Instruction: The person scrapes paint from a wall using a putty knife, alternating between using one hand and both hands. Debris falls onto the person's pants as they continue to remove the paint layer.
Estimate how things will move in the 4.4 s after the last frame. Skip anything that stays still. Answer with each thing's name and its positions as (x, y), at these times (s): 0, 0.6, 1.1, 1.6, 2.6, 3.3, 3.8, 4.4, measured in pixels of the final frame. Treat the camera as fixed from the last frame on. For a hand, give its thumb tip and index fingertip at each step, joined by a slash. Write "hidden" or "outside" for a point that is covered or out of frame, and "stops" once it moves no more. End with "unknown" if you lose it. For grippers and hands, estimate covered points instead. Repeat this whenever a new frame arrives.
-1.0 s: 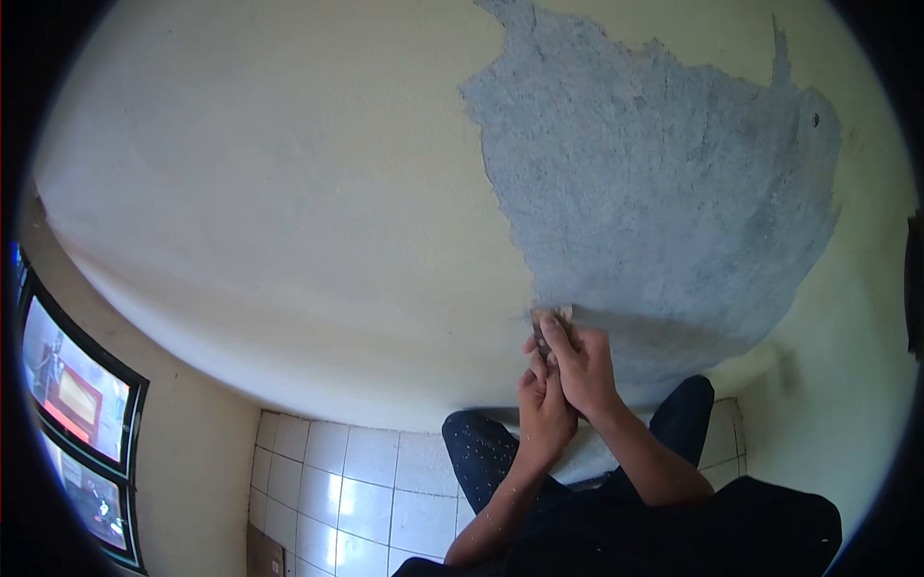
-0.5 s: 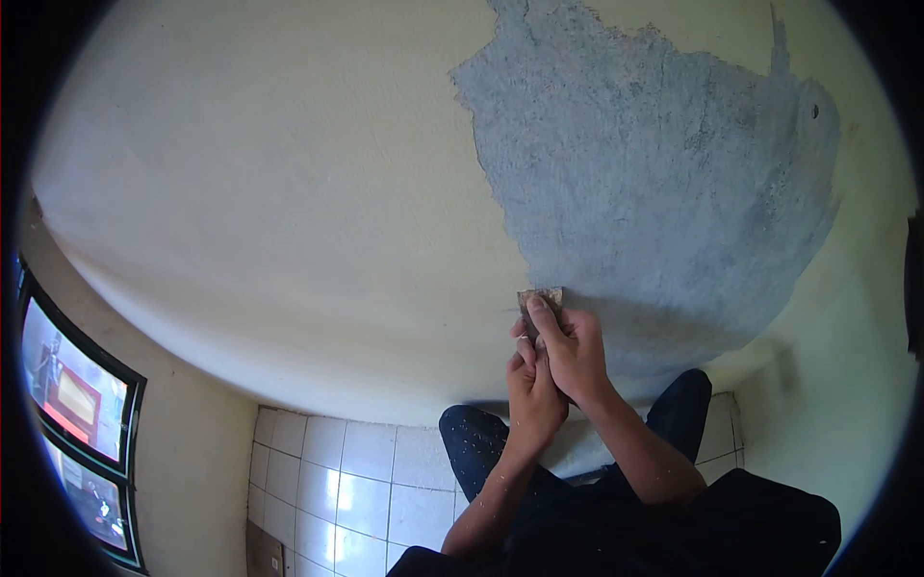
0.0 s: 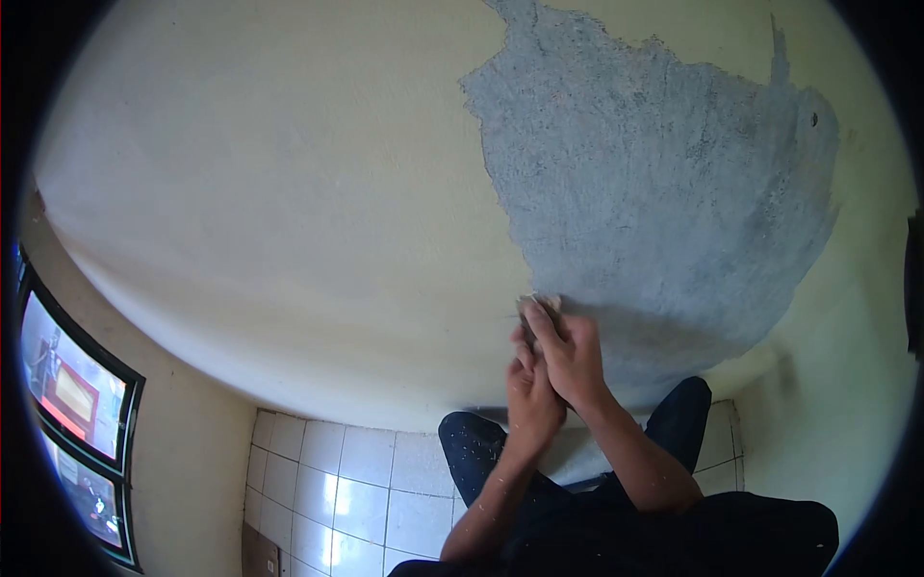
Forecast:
metal putty knife: (540, 326) (536, 320) (536, 318) (540, 327) (349, 494) (536, 305) (540, 312) (538, 313)
left hand: (545, 347)/(565, 349) (544, 345)/(563, 346) (537, 338)/(557, 333) (535, 340)/(561, 350) (351, 491)/(356, 491) (536, 332)/(561, 338) (532, 322)/(553, 318) (527, 319)/(547, 328)
right hand: (535, 309)/(520, 338) (531, 301)/(516, 329) (529, 299)/(516, 322) (535, 295)/(517, 331) (621, 391)/(612, 406) (540, 312)/(504, 321) (539, 296)/(507, 320) (537, 293)/(503, 321)

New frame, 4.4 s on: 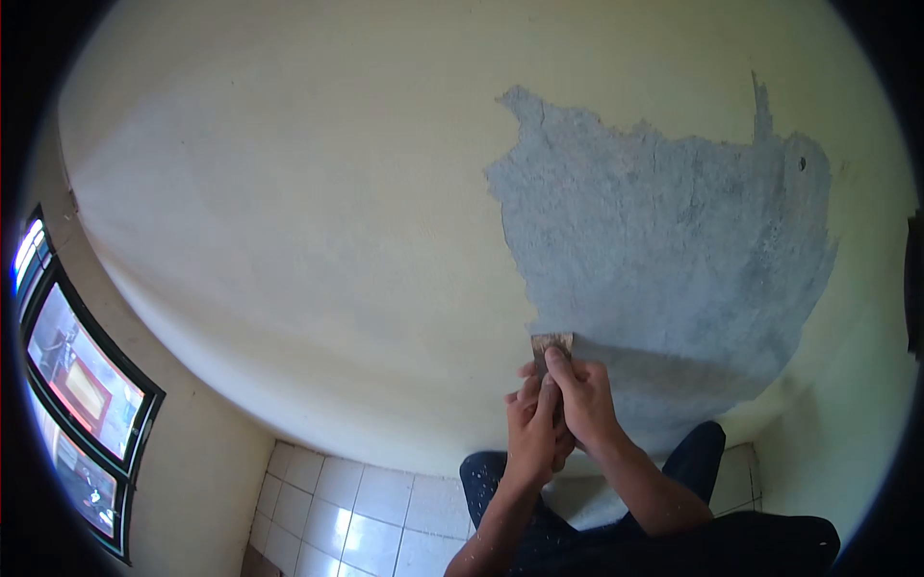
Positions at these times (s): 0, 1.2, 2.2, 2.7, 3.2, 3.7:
metal putty knife: (552, 362) (547, 348) (550, 339) (545, 327) (549, 332) (525, 307)
left hand: (541, 367)/(559, 375) (545, 383)/(566, 377) (547, 372)/(570, 375) (536, 356)/(554, 360) (537, 351)/(554, 366) (510, 327)/(542, 354)
right hand: (550, 344)/(520, 368) (549, 338)/(525, 377) (540, 318)/(527, 361) (536, 299)/(515, 339) (536, 299)/(517, 341) (505, 266)/(493, 310)

